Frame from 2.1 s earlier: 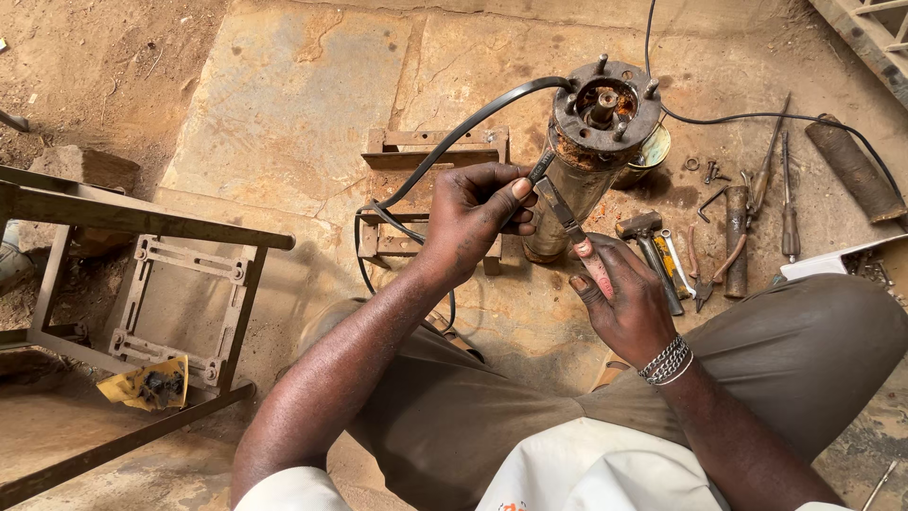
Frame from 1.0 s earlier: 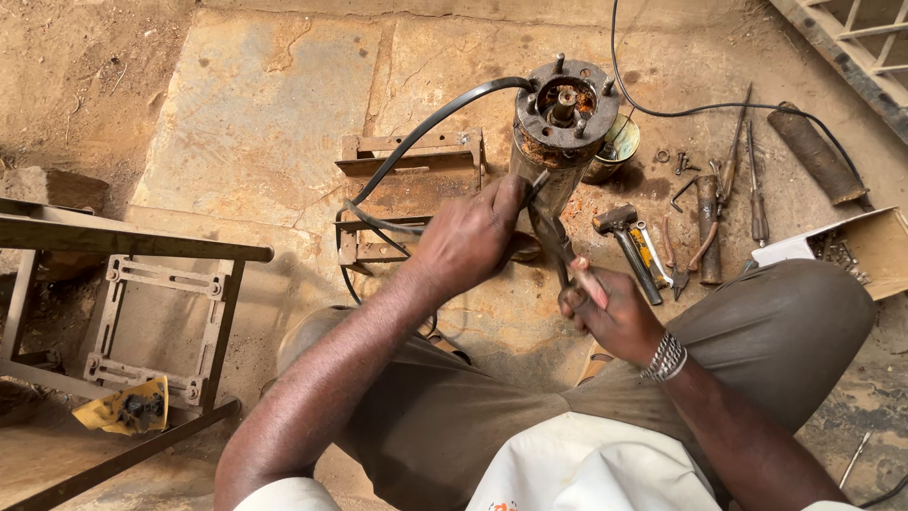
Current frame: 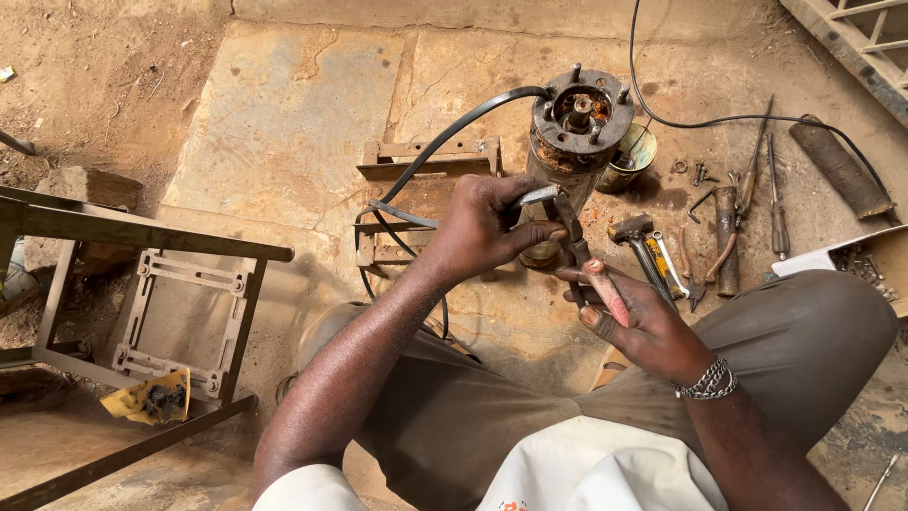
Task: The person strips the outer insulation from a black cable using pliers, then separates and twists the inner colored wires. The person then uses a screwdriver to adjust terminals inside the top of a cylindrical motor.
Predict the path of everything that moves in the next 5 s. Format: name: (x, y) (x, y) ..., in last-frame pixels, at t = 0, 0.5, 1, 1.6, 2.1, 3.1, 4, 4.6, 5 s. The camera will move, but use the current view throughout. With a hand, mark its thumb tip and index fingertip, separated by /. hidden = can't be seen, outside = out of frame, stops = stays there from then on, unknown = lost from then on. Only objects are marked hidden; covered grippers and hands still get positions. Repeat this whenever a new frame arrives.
pliers with one red handle: (579, 251) (601, 238) (588, 233) (593, 234) (586, 236) (583, 270) (589, 252) (588, 245) (589, 243)
left hand: (561, 234)/(558, 190) (515, 178)/(529, 162) (539, 193)/(541, 174) (540, 194)/(544, 176) (545, 197)/(547, 184) (561, 276)/(536, 214) (544, 210)/(562, 186) (537, 197)/(553, 168) (539, 195)/(551, 169)
right hand: (580, 314)/(564, 274) (593, 302)/(587, 259) (585, 291)/(589, 253) (592, 281)/(597, 252) (584, 285)/(592, 248) (618, 331)/(609, 358) (588, 307)/(582, 288) (590, 301)/(579, 278) (584, 300)/(583, 278)

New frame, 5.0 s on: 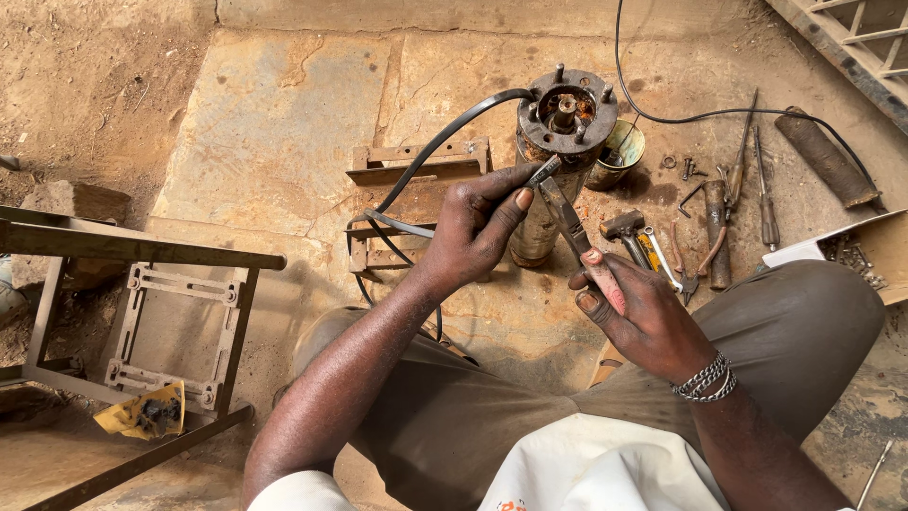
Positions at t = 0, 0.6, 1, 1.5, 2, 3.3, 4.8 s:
pliers with one red handle: (580, 241) (575, 249) (584, 223) (441, 202) (357, 112) outside (454, 207)
flat black cable: (406, 175) (396, 179) (422, 180) (387, 196) (278, 175) outside (471, 88)
left hand: (529, 195)/(540, 169) (543, 221)/(520, 190) (554, 178)/(522, 203) (352, 177)/(336, 195) (35, 157)/(74, 170) outside (392, 198)/(398, 183)
right hand: (577, 299)/(576, 277) (571, 287)/(579, 298) (629, 260)/(606, 306) (488, 277)/(444, 244) (360, 173)/(344, 126) outside (476, 245)/(464, 223)

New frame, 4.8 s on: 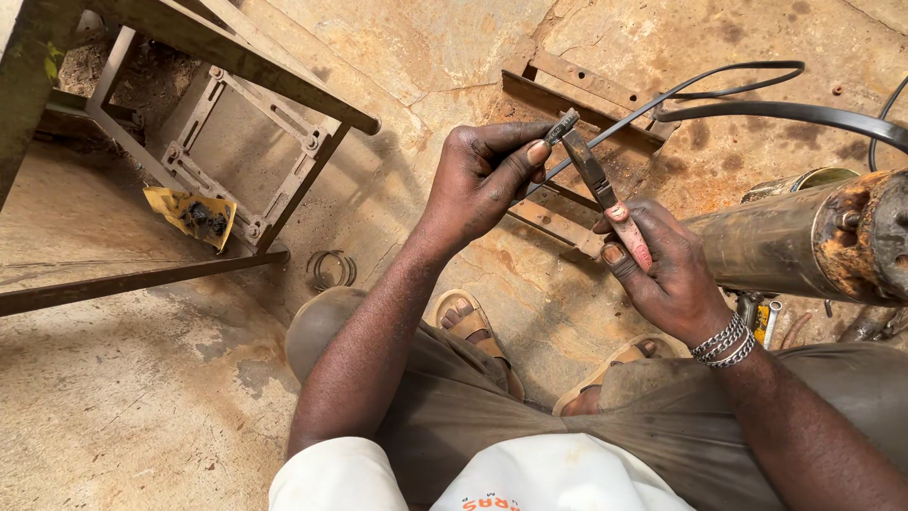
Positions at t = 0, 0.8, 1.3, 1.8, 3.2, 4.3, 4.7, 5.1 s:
pliers with one red handle: (603, 193) (608, 204) (593, 223) (653, 185) (599, 207) (600, 221) (593, 211) (597, 208)
flat black cable: (738, 65) (725, 81) (670, 94) (725, 66) (733, 78) (725, 83) (724, 81) (734, 79)
left hand: (544, 147)/(557, 129) (547, 164)/(560, 142) (560, 191)/(539, 156) (591, 166)/(531, 175) (538, 155)/(549, 136) (542, 167)/(554, 151) (540, 154)/(554, 137) (544, 156)/(558, 137)
right hand: (602, 249)/(603, 216) (608, 252)/(608, 223) (606, 271)/(604, 290) (625, 263)/(611, 263) (596, 267)/(605, 224) (595, 261)/(608, 248) (588, 273)/(581, 250) (589, 269)/(587, 249)

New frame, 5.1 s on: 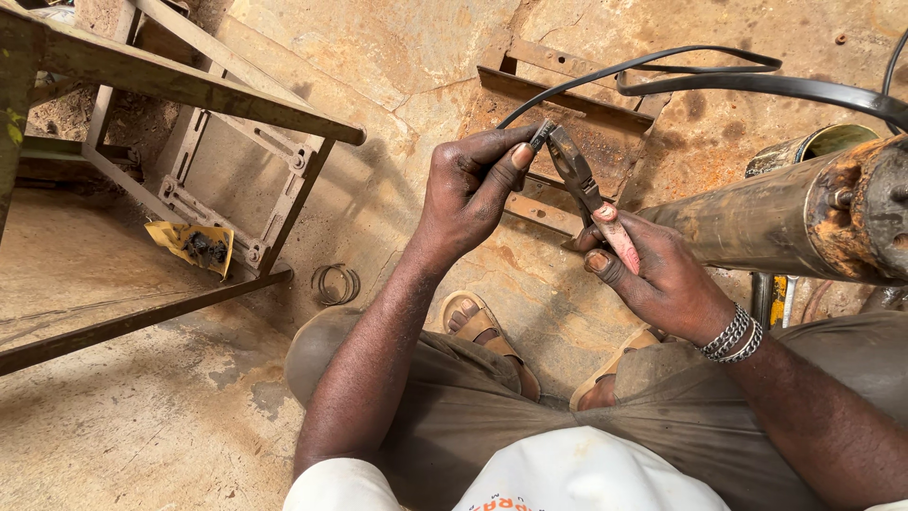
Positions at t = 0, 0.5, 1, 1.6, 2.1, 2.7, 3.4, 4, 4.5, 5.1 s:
pliers with one red handle: (590, 197) (592, 198) (594, 200) (594, 201) (603, 202) (592, 220) (617, 217) (628, 152) (600, 180) (598, 185)
flat black cable: (717, 48) (731, 29) (733, 22) (738, 19) (730, 43) (681, 61) (693, 54) (740, 21) (748, 31) (713, 57)
left hand: (528, 151)/(540, 129) (531, 151)/(545, 131) (534, 153)/(549, 134) (530, 156)/(546, 142) (539, 161)/(550, 140) (555, 179)/(515, 170) (583, 208)/(527, 170) (539, 134)/(558, 132) (537, 142)/(543, 119) (532, 148)/(543, 121)
right hand: (587, 261)/(584, 240) (586, 258)/(591, 237) (588, 260)/(595, 231) (587, 262)/(590, 235) (606, 252)/(608, 238) (610, 277)/(619, 302) (696, 248)/(665, 298) (619, 242)/(603, 206) (596, 247)/(592, 200) (607, 238)/(610, 203)

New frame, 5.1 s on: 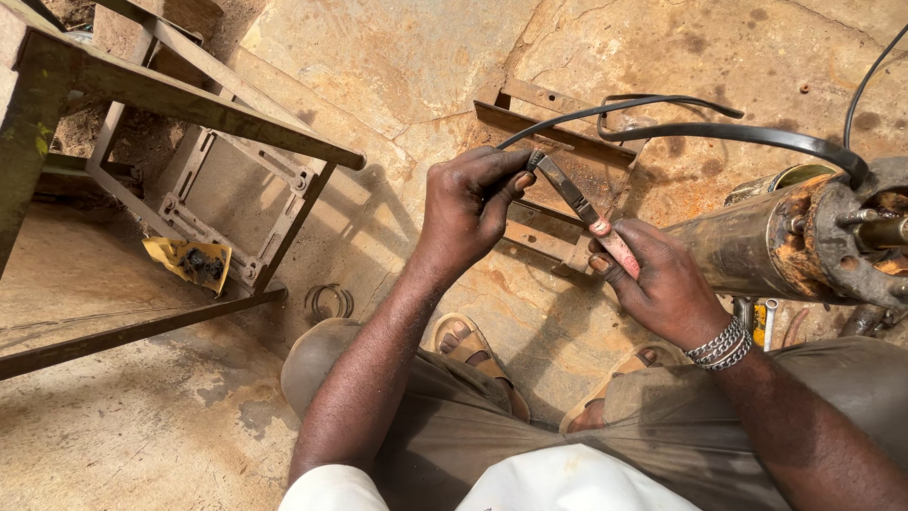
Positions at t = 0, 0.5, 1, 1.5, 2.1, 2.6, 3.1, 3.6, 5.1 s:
pliers with one red handle: (586, 213) (596, 252) (576, 207) (593, 201) (592, 205) (592, 206) (587, 215) (607, 227) (584, 220)
flat black cable: (688, 99) (674, 101) (715, 77) (705, 92) (705, 96) (705, 96) (702, 98) (688, 95) (661, 113)
left hand: (524, 176)/(534, 151) (570, 232)/(508, 202) (566, 190)/(537, 166) (520, 153)/(533, 134) (523, 157)/(536, 136) (529, 163)/(541, 140) (535, 179)/(535, 161) (579, 199)/(512, 199) (523, 165)/(535, 147)
right hand: (595, 263)/(598, 230) (635, 289)/(616, 322) (583, 289)/(568, 247) (591, 270)/(591, 229) (593, 271)/(594, 225) (592, 268)/(593, 228) (596, 267)/(591, 226) (640, 277)/(620, 305) (591, 295)/(572, 255)

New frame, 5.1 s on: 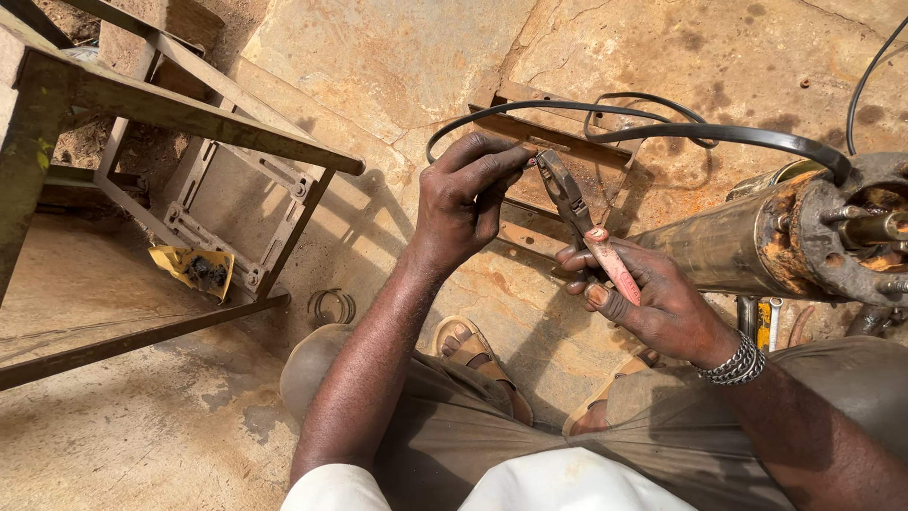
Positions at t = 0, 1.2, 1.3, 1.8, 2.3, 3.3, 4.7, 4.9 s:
pliers with one red handle: (580, 221) (559, 234) (564, 235) (569, 236) (518, 215) (535, 192) (562, 200) hidden
flat black cable: (653, 114) (653, 108) (650, 114) (652, 117) (698, 57) (674, 18) (643, 36) (609, 101)
left hand: (517, 168)/(528, 150) (514, 166)/(519, 150) (515, 167)/(522, 153) (517, 170)/(527, 153) (485, 107)/(504, 127) (474, 102)/(511, 114) (524, 144)/(543, 123) (588, 229)/(623, 225)
right hand: (588, 296)/(569, 257) (604, 308)/(554, 278) (600, 306)/(563, 293) (601, 299)/(576, 298) (531, 292)/(533, 269) (539, 280)/(533, 245) (552, 264)/(562, 226) (577, 254)/(575, 217)

